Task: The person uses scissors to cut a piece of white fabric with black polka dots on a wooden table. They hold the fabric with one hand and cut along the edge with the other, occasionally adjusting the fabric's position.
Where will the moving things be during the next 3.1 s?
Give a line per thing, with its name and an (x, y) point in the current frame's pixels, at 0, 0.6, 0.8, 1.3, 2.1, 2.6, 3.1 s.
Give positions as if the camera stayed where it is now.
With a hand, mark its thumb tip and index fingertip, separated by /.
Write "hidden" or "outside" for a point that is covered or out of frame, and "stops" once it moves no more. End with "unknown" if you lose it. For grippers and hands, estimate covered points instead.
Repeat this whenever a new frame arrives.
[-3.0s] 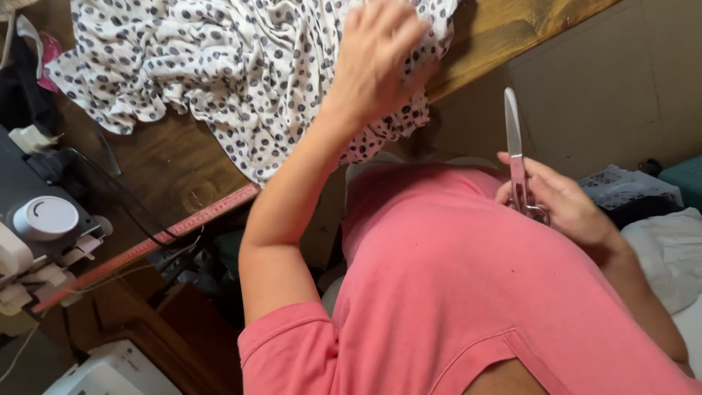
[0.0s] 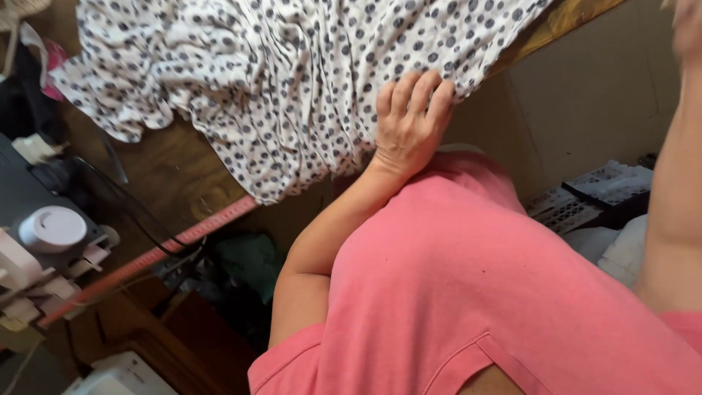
metal scissors: hidden (525, 158) (516, 147) (511, 136) (502, 130) (504, 121) (500, 114)
white fabric with black polka dots: (296, 77) (310, 116) (312, 120) (309, 122) stops
left hand: (452, 93)/(451, 85) (465, 92)/(467, 96) (474, 97)/(469, 99) (480, 93)/(475, 96) (471, 97)/(473, 97) stops
right hand: outside/(638, 26) (527, 206)/(518, 179) (515, 197)/(507, 174) (505, 177)/(492, 161) (483, 175)/(507, 169) (489, 162)/(492, 137) (482, 154)/(508, 151)

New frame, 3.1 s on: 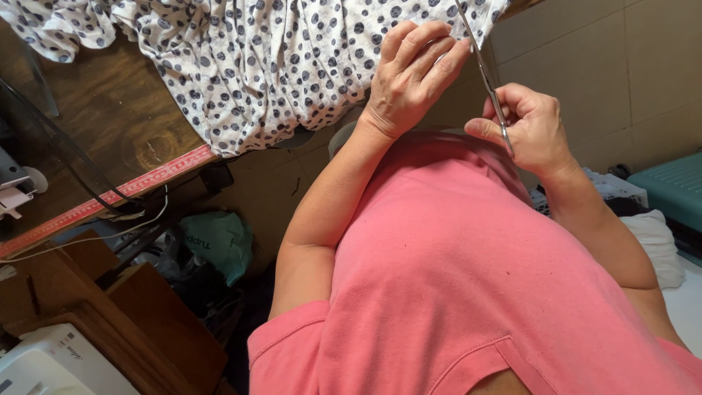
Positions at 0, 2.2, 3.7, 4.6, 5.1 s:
metal scissors: (487, 81) (489, 109) (481, 71) (481, 80) (471, 62)
white fabric with black polka dots: (269, 57) (273, 37) (300, 15) stops
left hand: (459, 47)/(466, 45) (485, 30)/(491, 28) (510, 43)/(495, 37) (517, 36)/(504, 35) (518, 45)/(505, 42)
right hand: (464, 124)/(492, 124) (473, 135)/(512, 123) (463, 109)/(517, 69) (464, 129)/(510, 105) (454, 118)/(508, 55)

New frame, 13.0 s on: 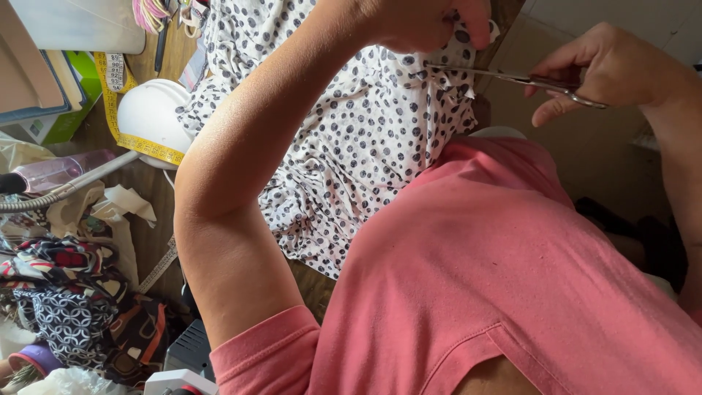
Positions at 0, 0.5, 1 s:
metal scissors: (524, 80) (529, 81) (539, 74)
white fabric with black polka dots: (356, 126) (348, 141) (342, 154)
right hand: (540, 124)/(529, 93) (548, 126)/(540, 99) (506, 136)/(512, 94)

